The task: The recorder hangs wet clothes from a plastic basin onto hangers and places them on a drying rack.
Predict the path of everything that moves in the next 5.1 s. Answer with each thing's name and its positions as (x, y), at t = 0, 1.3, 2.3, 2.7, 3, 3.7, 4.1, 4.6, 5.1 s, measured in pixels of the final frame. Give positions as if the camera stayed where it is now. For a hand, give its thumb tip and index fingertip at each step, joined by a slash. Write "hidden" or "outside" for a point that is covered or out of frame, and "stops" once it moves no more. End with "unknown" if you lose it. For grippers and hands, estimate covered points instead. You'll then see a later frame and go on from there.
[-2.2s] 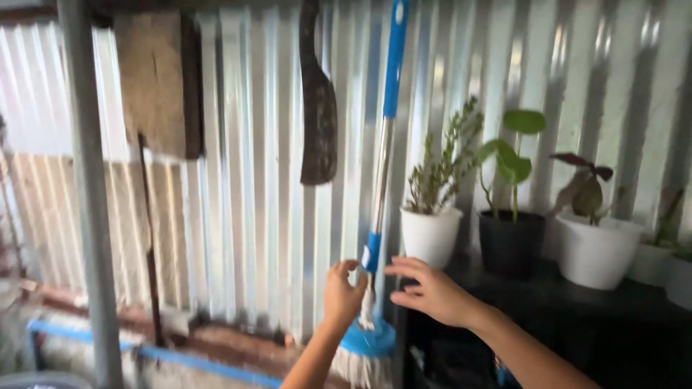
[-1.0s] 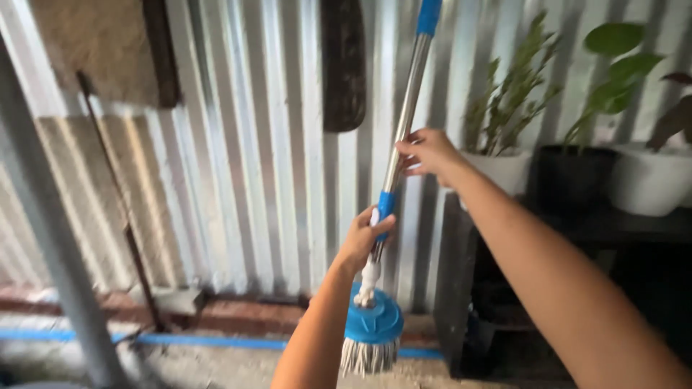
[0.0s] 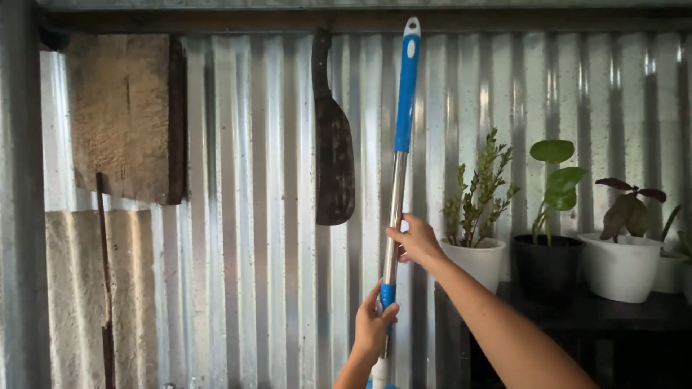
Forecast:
blue-handled spin mop: (394, 232) (410, 279) (410, 279) (410, 279) (410, 279) hidden hidden hidden hidden
left hand: (397, 307)/(383, 281) (352, 363)/(342, 355) outside outside outside outside outside outside outside
right hand: (387, 230)/(391, 223) (378, 283)/(388, 251) outside outside outside outside outside outside outside

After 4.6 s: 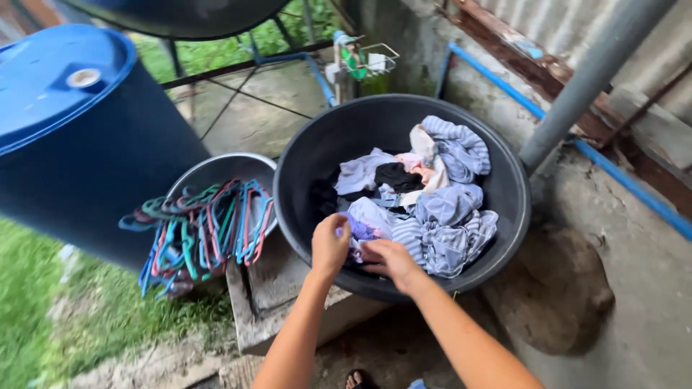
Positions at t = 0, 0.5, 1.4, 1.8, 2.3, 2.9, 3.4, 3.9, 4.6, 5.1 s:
white T-shirt with red tree print: (371, 216) (371, 216) (387, 90) (383, 100) (388, 86) (414, 84) (386, 152) (381, 140) (395, 39) (400, 68)
left hand: (348, 223)/(344, 221) (368, 234)/(362, 227) (383, 130)/(371, 116) (337, 45)/(348, 54) (332, 79)/(328, 68) (346, 83)/(349, 43) (363, 90)/(361, 91) (362, 129)/(346, 106) outside outside
right hand: (373, 244)/(364, 248) (388, 230)/(390, 214) (395, 36)/(382, 37) (428, 21)/(431, 5) outside outside (392, 107)/(393, 104) (381, 96)/(370, 88) outside outside

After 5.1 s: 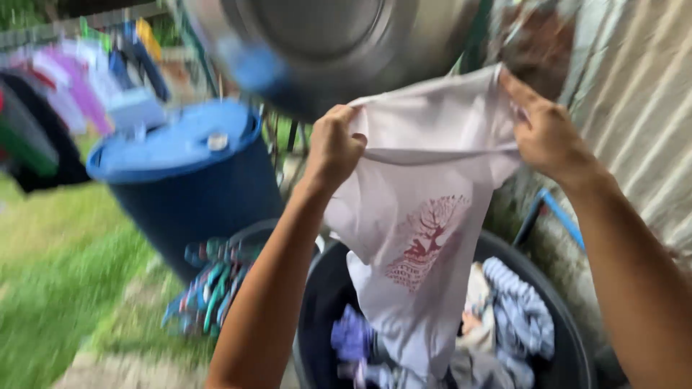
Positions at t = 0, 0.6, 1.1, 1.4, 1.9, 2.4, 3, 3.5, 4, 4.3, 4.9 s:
white T-shirt with red tree print: (422, 221) (399, 317) (401, 309) (404, 310) (403, 317) (385, 297) (385, 291) (392, 306) (392, 279) (389, 279) (403, 210)
light blue plastic hanger: (269, 287) (269, 287) (282, 285) (283, 278) (316, 218) (442, 263) (407, 237) (428, 211) (381, 206) (378, 197) (364, 66)
left hand: (357, 140)/(361, 109) (362, 328)/(366, 317) (368, 360)/(365, 345) (354, 355)/(350, 341) (365, 287)/(363, 274) (365, 244)/(385, 221) (403, 241)/(400, 241) (430, 222)/(421, 229) (377, 210)/(366, 215) (381, 203)/(368, 208) (354, 84)/(341, 61)
right hand: (524, 119)/(503, 71) (367, 266)/(366, 261) (301, 299)/(305, 295) (305, 292)/(312, 279) (356, 237)/(355, 225) (477, 283)/(469, 282) (429, 255)/(430, 248) (415, 273)/(411, 270) (471, 235)/(461, 223) (465, 215)/(454, 196) (474, 69)/(473, 64)

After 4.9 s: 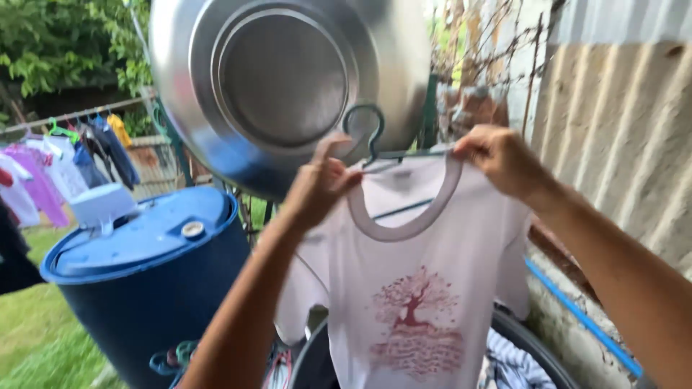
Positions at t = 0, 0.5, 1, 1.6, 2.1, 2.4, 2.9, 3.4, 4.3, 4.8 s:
white T-shirt with red tree print: (416, 286) (391, 248) (335, 252) (275, 260) (59, 325) outside outside outside outside outside
light blue plastic hanger: (384, 173) (355, 98) (319, 102) (188, 20) outside outside outside outside outside outside
left hand: (359, 177)/(345, 158) (282, 136)/(279, 126) (232, 127)/(224, 129) (66, 93)/(64, 111) outside outside outside outside outside outside
right hand: (457, 159)/(456, 155) (451, 77)/(455, 73) (463, 127)/(470, 124) (292, 74)/(300, 53) outside outside outside outside outside outside

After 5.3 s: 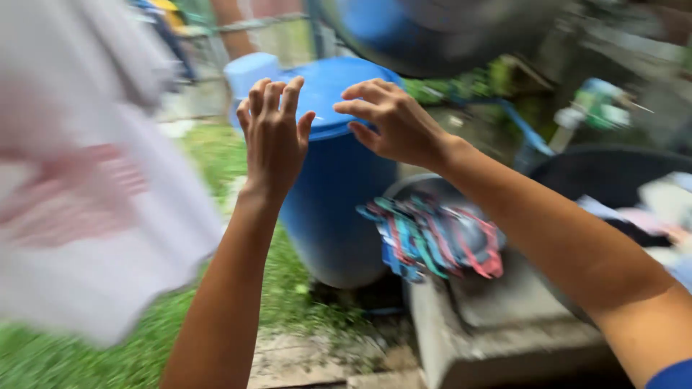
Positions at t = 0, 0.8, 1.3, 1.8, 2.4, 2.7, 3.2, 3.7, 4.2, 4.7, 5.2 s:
black garment with pale lining: (638, 230) (638, 230) (611, 229) (599, 233) (644, 199) (598, 203) hidden hidden hidden hidden hidden
blue-grey checked cloth: hidden outside outside outside outside outside (664, 218) outside outside outside outside
blue and white striped cloth: hidden outside outside outside outside outside outside (652, 330) outside (653, 244) (653, 244)
grey underwear with patterned black waistband: hidden hidden hidden hidden hidden hidden hidden hidden (684, 308) (678, 307) outside
left hand: (313, 119)/(301, 82) (576, 204)/(574, 186) (566, 236)/(560, 224) (570, 246)/(558, 227) (588, 214)/(594, 189) (576, 198)/(577, 179) (580, 223)/(563, 219) (595, 141)/(589, 139) (587, 181)/(574, 168) (597, 222)/(589, 216) (657, 236)/(649, 209)
right hand: (349, 131)/(336, 112) (610, 216)/(607, 208) (628, 248)/(632, 234) (610, 218)/(598, 226) outside/(676, 177) (660, 239)/(670, 232) (591, 230)/(598, 222) (640, 324)/(651, 300) outside (645, 344)/(650, 338) (666, 180)/(660, 168)

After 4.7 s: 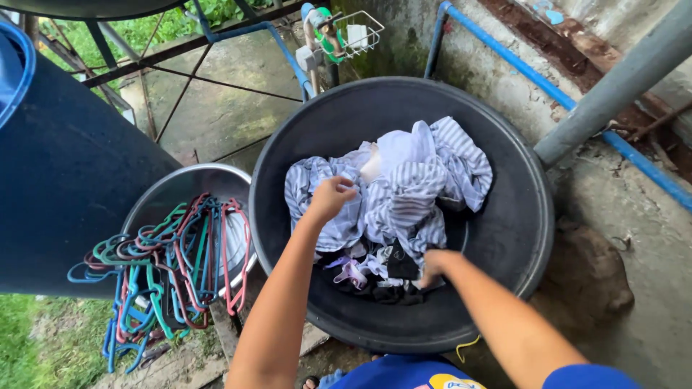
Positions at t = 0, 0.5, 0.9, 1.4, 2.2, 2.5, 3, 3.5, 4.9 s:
grey underwear with patterned black waistband: (416, 276) (399, 192) (343, 177) (352, 173) (324, 161) (298, 212) (211, 243) (275, 209) (347, 163)
blue plastic hanger: (210, 250) (210, 250) (210, 250) (210, 250) (210, 250) (210, 250) (229, 240) (229, 244) (368, 76)
left hand: (355, 193)/(351, 185) (390, 213)/(386, 176) (326, 136)/(353, 139) (356, 158)/(347, 142) (290, 167)/(300, 151) (296, 227)/(290, 197) (306, 250)/(295, 237) (327, 247)/(319, 241) (324, 102)/(335, 95)
right hand: (424, 280)/(430, 268) (381, 153)/(380, 134) (381, 166)/(358, 130) (361, 130)/(348, 108) (371, 93)/(364, 84) (298, 173)/(296, 160) (227, 250)/(229, 240) (215, 259)/(223, 250) (364, 141)/(380, 132)

